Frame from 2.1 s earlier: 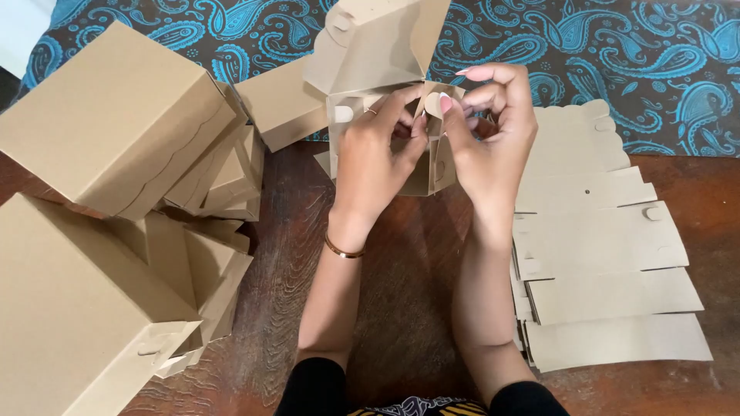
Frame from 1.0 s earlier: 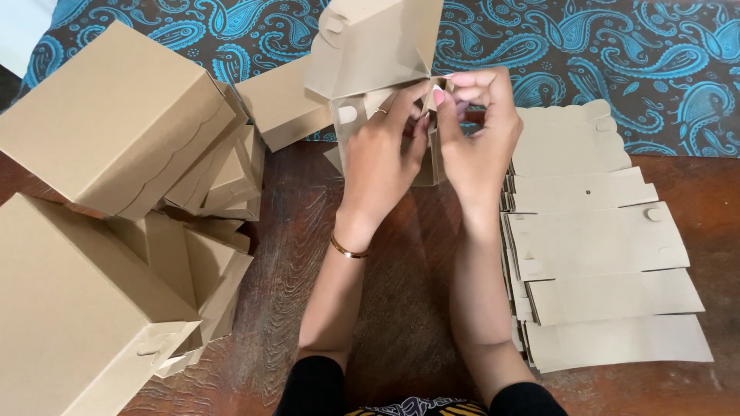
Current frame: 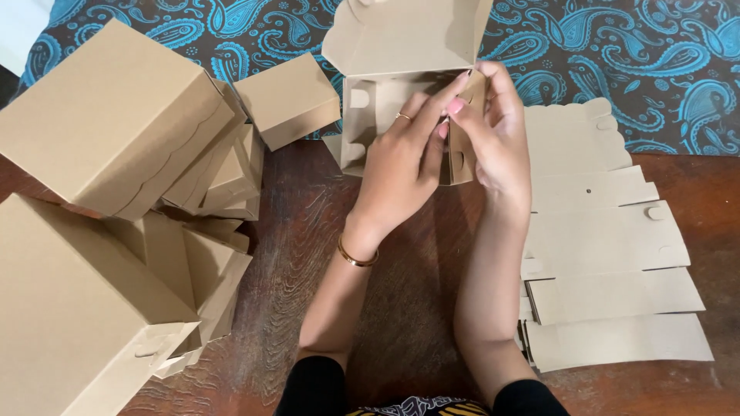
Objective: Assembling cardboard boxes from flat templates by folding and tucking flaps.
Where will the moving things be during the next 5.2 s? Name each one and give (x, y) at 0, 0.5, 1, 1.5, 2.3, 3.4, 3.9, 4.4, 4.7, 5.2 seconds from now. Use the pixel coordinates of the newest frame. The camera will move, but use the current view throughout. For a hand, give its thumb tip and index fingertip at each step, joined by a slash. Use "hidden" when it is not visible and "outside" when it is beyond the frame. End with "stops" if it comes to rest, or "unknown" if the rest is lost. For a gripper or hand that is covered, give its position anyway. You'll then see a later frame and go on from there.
brown cardboard box with scalloped lid: (407, 92) (516, 64) (476, 68) (427, 91) (423, 145) (441, 136) (392, 124) (397, 135) (395, 140) (394, 143)
left hand: (431, 135)/(461, 78) (392, 88)/(320, 41) (418, 99)/(370, 40) (365, 88)/(349, 57) (369, 124)/(392, 137) (467, 143)/(456, 124) (436, 112)/(412, 80) (406, 107)/(404, 80) (411, 115)/(414, 80) (418, 120)/(424, 85)
right hand: (450, 99)/(466, 77) (586, 83)/(576, 69) (537, 78)/(538, 36) (588, 68)/(601, 72) (467, 121)/(462, 121) (493, 84)/(495, 96) (450, 103)/(451, 107) (437, 103)/(447, 118) (443, 99)/(453, 119) (447, 98)/(457, 119)

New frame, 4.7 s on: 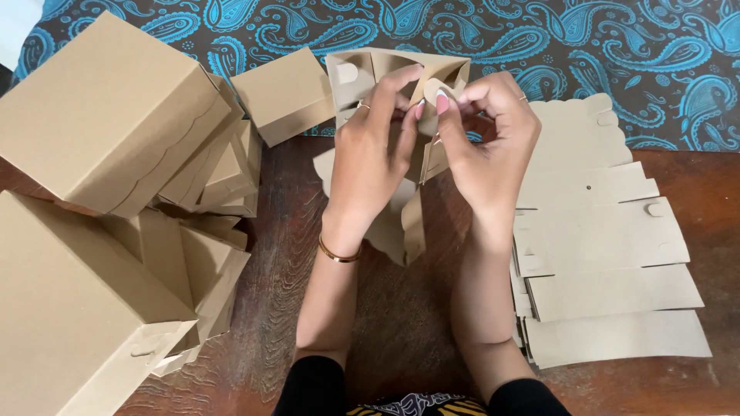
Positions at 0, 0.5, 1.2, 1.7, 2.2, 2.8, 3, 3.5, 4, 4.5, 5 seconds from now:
brown cardboard box with scalloped lid: (395, 136) (395, 139) (407, 134) (403, 138) (402, 142) (394, 152) (394, 153) (401, 152) (401, 155) (404, 155) (458, 108)
left hand: (412, 111)/(415, 75) (418, 116)/(425, 80) (430, 114)/(433, 77) (424, 115)/(446, 86) (430, 111)/(437, 91) (419, 103)/(422, 90) (431, 109)/(429, 92) (441, 115)/(439, 93) (449, 118)/(449, 86) (457, 130)/(461, 94) (487, 176)/(503, 132)
right hand: (444, 94)/(455, 115) (448, 94)/(459, 115) (452, 98)/(484, 42) (452, 97)/(484, 46) (461, 99)/(473, 50) (461, 103)/(468, 53) (466, 101)/(472, 51) (475, 104)/(482, 52) (479, 101)/(485, 51) (454, 114)/(484, 55) (562, 71)/(590, 36)

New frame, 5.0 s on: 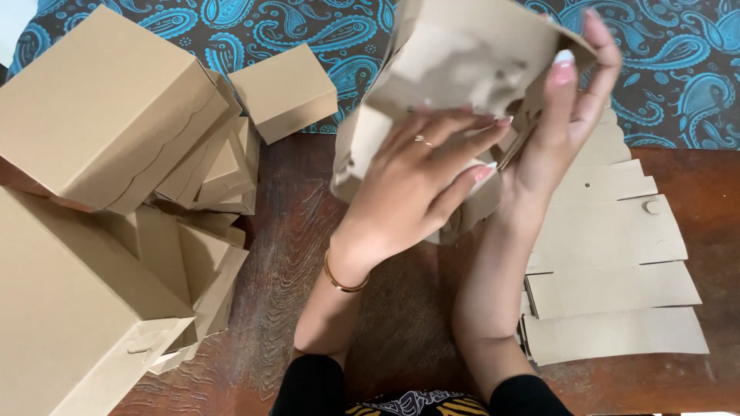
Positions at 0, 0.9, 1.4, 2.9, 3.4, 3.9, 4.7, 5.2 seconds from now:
brown cardboard box with scalloped lid: (457, 104) (433, 62) (394, 62) (443, 126) (471, 111) (486, 98) (465, 82) (463, 82)
left hand: (486, 172)/(502, 127) (443, 104)/(439, 79) (385, 92)/(395, 80) (334, 89)/(334, 74) (353, 86)/(345, 67) (358, 142)/(330, 74) (403, 108)/(370, 66) (424, 115)/(379, 63)
right hand: (562, 66)/(590, 31) (547, 87)/(554, 104) (617, 83)/(559, 52) (612, 168)/(551, 24) (545, 211)/(587, 17) (486, 138)/(564, 18) (515, 67)/(554, 9) (506, 125)/(537, 25)

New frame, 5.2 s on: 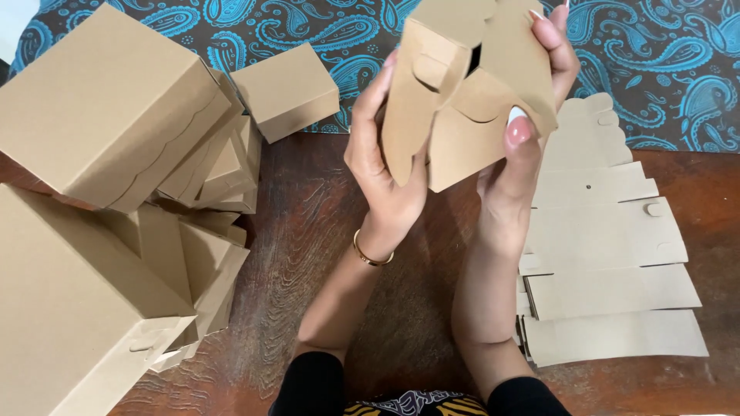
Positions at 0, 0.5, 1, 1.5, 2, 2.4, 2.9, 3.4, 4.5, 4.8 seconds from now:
brown cardboard box with scalloped lid: (468, 87) (521, 88) (452, 72) (454, 118) (457, 119) (469, 116) (393, 148) (419, 76) (283, 83) (282, 85)
left hand: (428, 119)/(384, 67) (505, 166)/(472, 56) (472, 133)/(379, 37) (379, 122)/(349, 35) (381, 115)/(351, 38) (379, 127)/(351, 40) (374, 169)/(343, 79) (446, 415)/(506, 278) (455, 411)/(505, 404) (468, 410)/(504, 402)
right hand: (512, 130)/(543, 30) (625, 127)/(622, 17) (483, 124)/(535, 25) (552, 126)/(544, 24) (546, 127)/(531, 40) (548, 138)/(540, 55) (465, 192)/(469, 101) (446, 121)/(482, 69) (329, 143)/(329, 81) (341, 132)/(349, 93)

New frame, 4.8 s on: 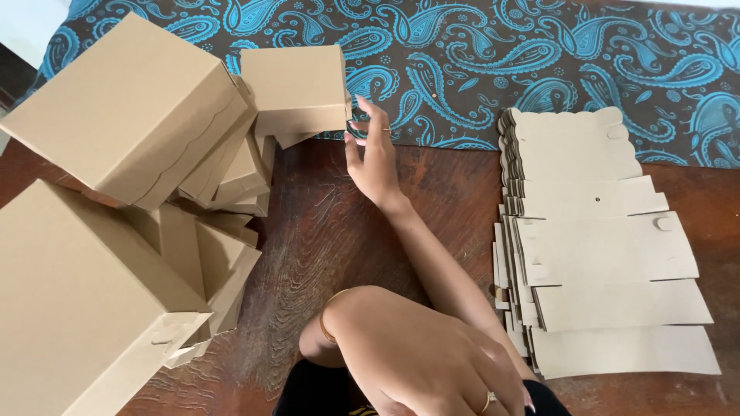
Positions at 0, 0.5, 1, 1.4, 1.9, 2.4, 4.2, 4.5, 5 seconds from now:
scalloped cardboard box template: (608, 245) (608, 245) (608, 245) (608, 245) (608, 245) (614, 240) (559, 209) (491, 197) (446, 199)
left hand: (470, 406)/(506, 401) (460, 402)/(479, 399) (455, 398)/(458, 390) (452, 396)/(438, 385) (440, 413)/(412, 390) outside/(314, 392) (516, 282)/(545, 171) (412, 136)/(423, 128) (366, 112)/(351, 46)
right hand: (350, 137)/(359, 99) (352, 137)/(339, 112) (349, 141)/(350, 110) (366, 121)/(361, 102) (543, 73)/(535, 86) (536, 117)/(541, 112) (646, 149)/(622, 127) outside (572, 151)/(534, 149)

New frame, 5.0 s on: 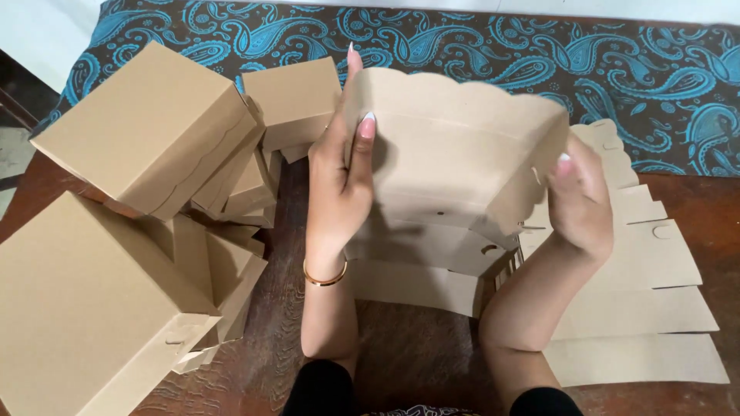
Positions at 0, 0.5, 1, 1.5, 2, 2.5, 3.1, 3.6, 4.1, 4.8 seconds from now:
scalloped cardboard box template: (439, 196) (452, 196) (447, 199) (436, 197) (467, 188) (450, 189) (445, 193) (439, 192) (441, 194) (439, 202)
left hand: (367, 123)/(353, 64) (380, 151)/(416, 90) (384, 135)/(417, 140) (354, 124)/(388, 134) (396, 170)/(403, 156) (391, 143)/(358, 167) (388, 141)/(363, 173) (391, 126)/(363, 82) (389, 133)/(391, 93) (376, 119)/(375, 90)
right hand: (563, 157)/(528, 157) (560, 109)/(547, 136) (552, 125)/(522, 146) (505, 171)/(506, 174) (544, 129)/(556, 158) (527, 134)/(538, 158) (516, 139)/(528, 164) (508, 139)/(563, 81) (521, 142)/(534, 95) (523, 127)/(529, 115)

